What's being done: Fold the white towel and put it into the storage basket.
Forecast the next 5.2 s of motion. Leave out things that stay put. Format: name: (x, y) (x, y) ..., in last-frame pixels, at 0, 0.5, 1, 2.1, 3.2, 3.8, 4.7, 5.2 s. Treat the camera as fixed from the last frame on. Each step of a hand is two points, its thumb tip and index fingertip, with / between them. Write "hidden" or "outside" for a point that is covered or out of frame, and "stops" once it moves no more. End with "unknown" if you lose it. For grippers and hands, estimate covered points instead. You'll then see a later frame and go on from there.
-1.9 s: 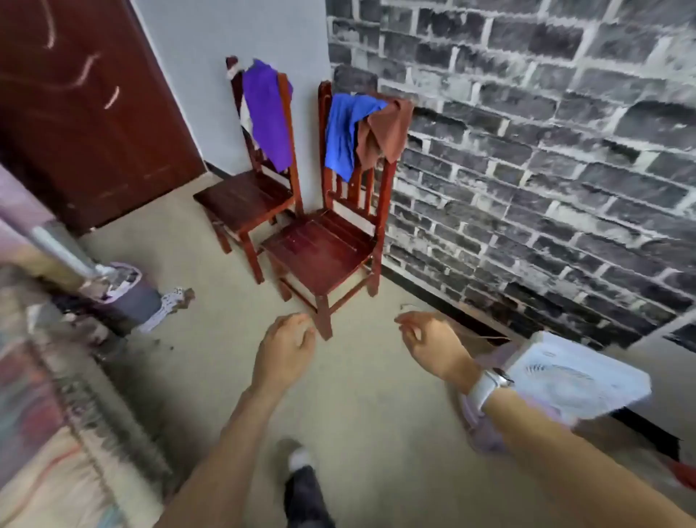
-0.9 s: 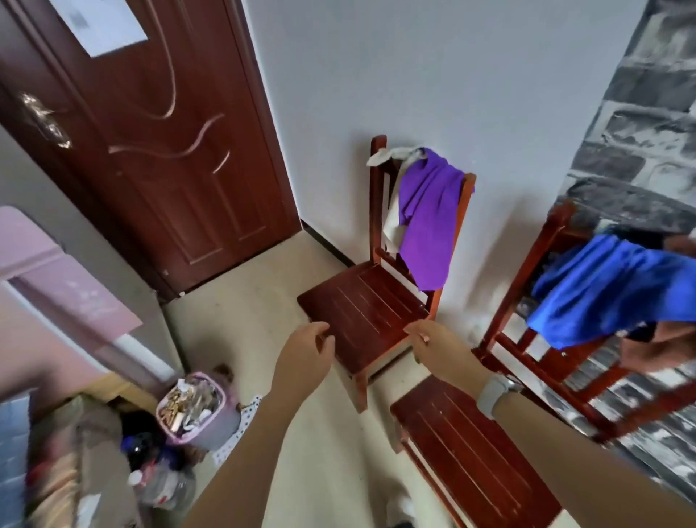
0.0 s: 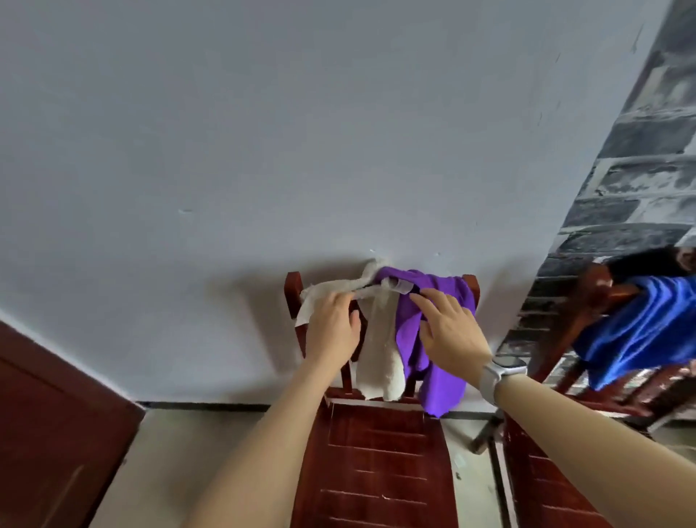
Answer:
white towel with orange pattern: (378, 332) (373, 309) (321, 374) (449, 462) (389, 446) (370, 460) (388, 475) (389, 506)
left hand: (355, 305)/(352, 288) (311, 224)/(316, 230) (275, 303)/(288, 309) (417, 413)/(410, 395) (348, 396)/(367, 389) (298, 418)/(320, 413) (304, 463)/(314, 463) (298, 486)/(311, 483)
right hand: (425, 321)/(412, 291) (413, 307)/(414, 277) (410, 315)/(406, 286) (407, 373)/(388, 364) (439, 394)/(443, 383) (454, 430)/(456, 437) (526, 397)/(511, 401) (489, 454)/(486, 454)

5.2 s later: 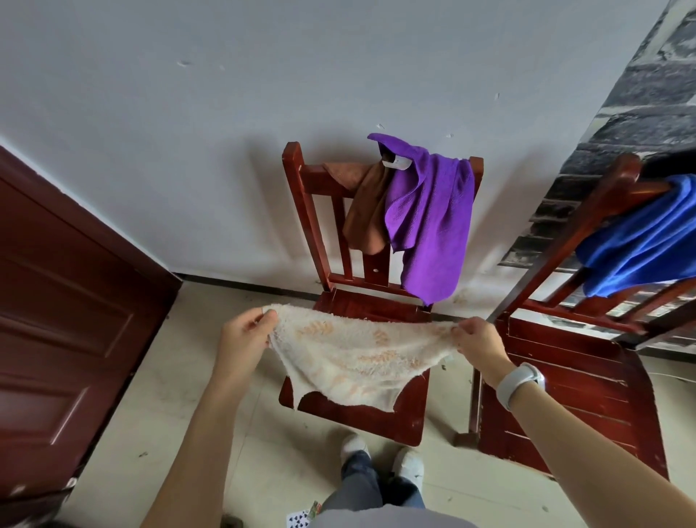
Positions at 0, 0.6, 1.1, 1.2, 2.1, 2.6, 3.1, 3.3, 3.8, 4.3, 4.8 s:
white towel with orange pattern: (359, 354) (351, 356) (334, 392) (337, 392) (360, 361) (361, 360) (354, 335) (361, 344) stops
left hand: (272, 312)/(282, 311) (279, 356)/(283, 332) (280, 350)/(272, 359) (287, 338)/(283, 348) (298, 388)/(293, 391) (307, 415)/(306, 419) (301, 315)/(301, 316) (306, 358)/(307, 360) (305, 376)/(305, 379) (305, 358)/(305, 356) (301, 377)/(301, 375)
right hand: (455, 327)/(453, 327) (428, 373)/(431, 347) (427, 395)/(426, 407) (423, 374)/(422, 378) (411, 409)/(415, 419) (395, 435)/(400, 445) (427, 338)/(428, 333) (411, 376)/(410, 373) (408, 404)/(413, 406) (416, 380)/(413, 380) (420, 398)/(419, 400)

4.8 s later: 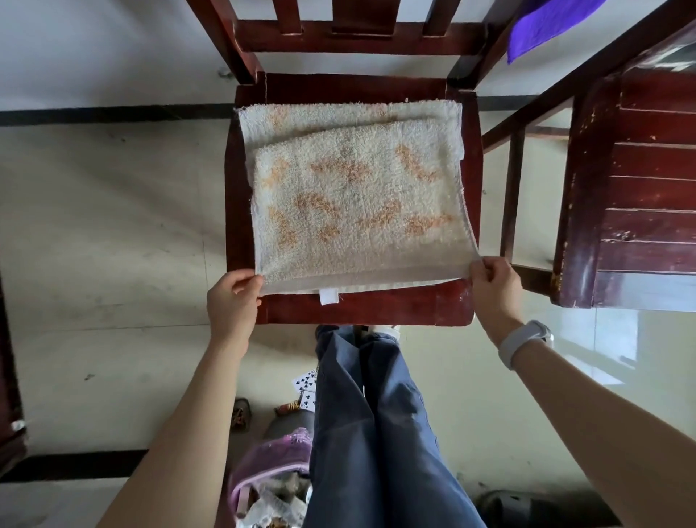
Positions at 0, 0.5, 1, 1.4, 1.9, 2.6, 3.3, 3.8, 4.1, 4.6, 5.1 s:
white towel with orange pattern: (359, 198) (358, 199) (356, 199) (364, 214) (408, 239) (422, 342) (460, 96) (366, 282) (367, 259) (368, 241) (368, 236)
left hand: (256, 276)/(257, 271) (269, 280)/(264, 282) (263, 275)/(260, 280) (235, 265)/(225, 248) (185, 254)/(178, 205) (113, 376)/(155, 330) outside (258, 359)/(265, 367) (246, 294)/(258, 289) (246, 188)/(257, 186) (263, 164)/(262, 158)
right hand: (478, 260)/(473, 262) (458, 274)/(463, 270) (458, 261)/(457, 265) (516, 264)/(515, 256) (695, 195)/(667, 177) outside outside (489, 362)/(481, 360) (494, 298)/(485, 298) (483, 186)/(473, 183) (474, 182)/(478, 165)

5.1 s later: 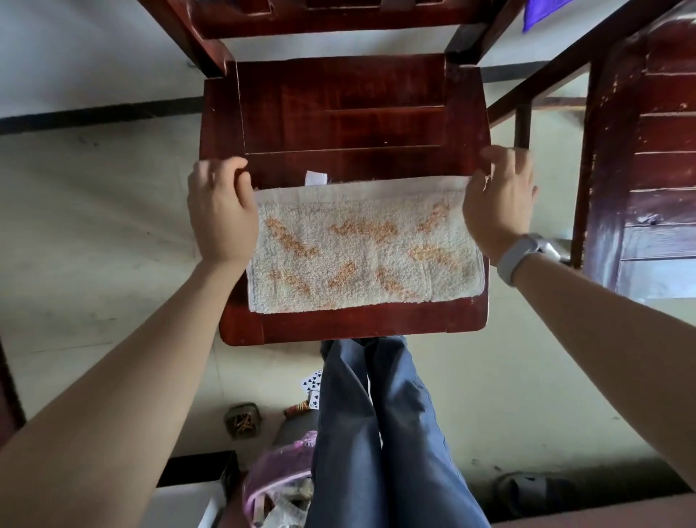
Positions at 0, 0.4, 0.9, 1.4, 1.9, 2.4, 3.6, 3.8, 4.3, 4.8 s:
white towel with orange pattern: (367, 244) (364, 240) (364, 240) (363, 241) (351, 245) (295, 254) (293, 248) (293, 248) (303, 249) (310, 252)
left hand: (241, 172)/(241, 165) (332, 248)/(330, 206) (305, 233)/(285, 190) (333, 275)/(323, 233) (307, 268)/(302, 236) (262, 279)/(269, 279) (280, 285)/(253, 249) (263, 272)/(248, 245) (259, 240)/(241, 240) (267, 245)/(256, 240)
right hand: (483, 175)/(485, 154) (379, 235)/(368, 201) (484, 221)/(491, 193) (464, 240)/(467, 247) (433, 224)/(429, 199) (320, 205)/(305, 188) (311, 274)/(293, 236) (311, 257)/(298, 231) (341, 241)/(354, 237) (362, 240)/(362, 235)

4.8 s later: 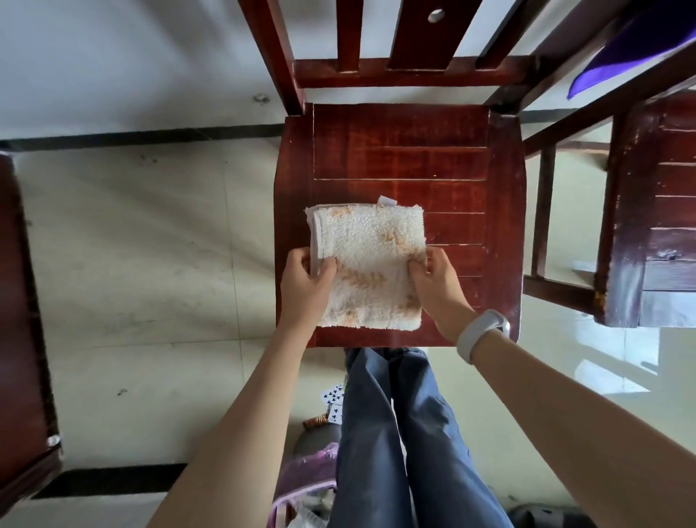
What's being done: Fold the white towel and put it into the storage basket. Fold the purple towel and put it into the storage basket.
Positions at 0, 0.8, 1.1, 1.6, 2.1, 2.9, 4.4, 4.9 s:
white towel with orange pattern: (368, 266) outside outside outside outside outside outside hidden
left hand: (332, 257)/(322, 253) outside outside outside outside outside outside unknown
right hand: (413, 257)/(411, 253) outside outside outside outside outside outside unknown

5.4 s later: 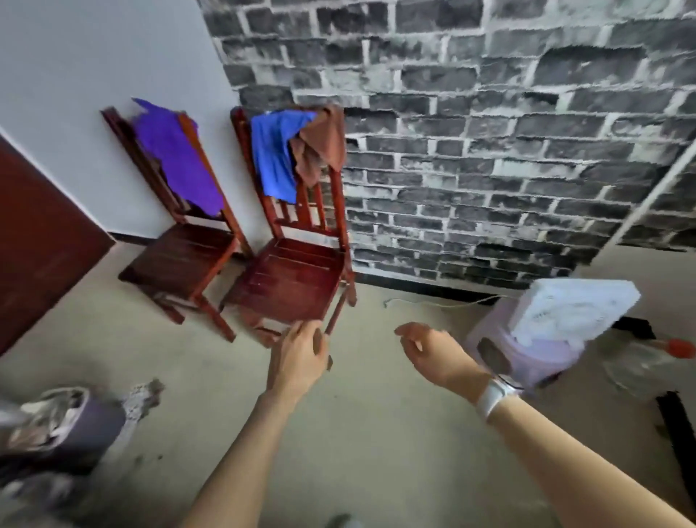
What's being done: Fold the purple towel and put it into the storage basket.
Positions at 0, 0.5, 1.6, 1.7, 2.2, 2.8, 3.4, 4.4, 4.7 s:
purple towel: (177, 158) (177, 158) (177, 158) (183, 149) (172, 127) (180, 162) (186, 165) (193, 179) (181, 185)
left hand: (321, 338)/(320, 327) (112, 269)/(114, 264) (123, 121)/(128, 114) (133, 119)/(138, 109) (145, 119)/(154, 114) (158, 123)/(165, 124) (146, 91)/(148, 96) (157, 128)/(160, 133) (150, 121)/(154, 124)
right hand: (404, 336)/(392, 329) (186, 260)/(183, 265) (163, 115)/(169, 103) (167, 118)/(173, 109) (173, 81)/(173, 77) (171, 108)/(165, 108) (200, 173)/(198, 172) (199, 164)/(190, 157) (182, 167)/(181, 168)

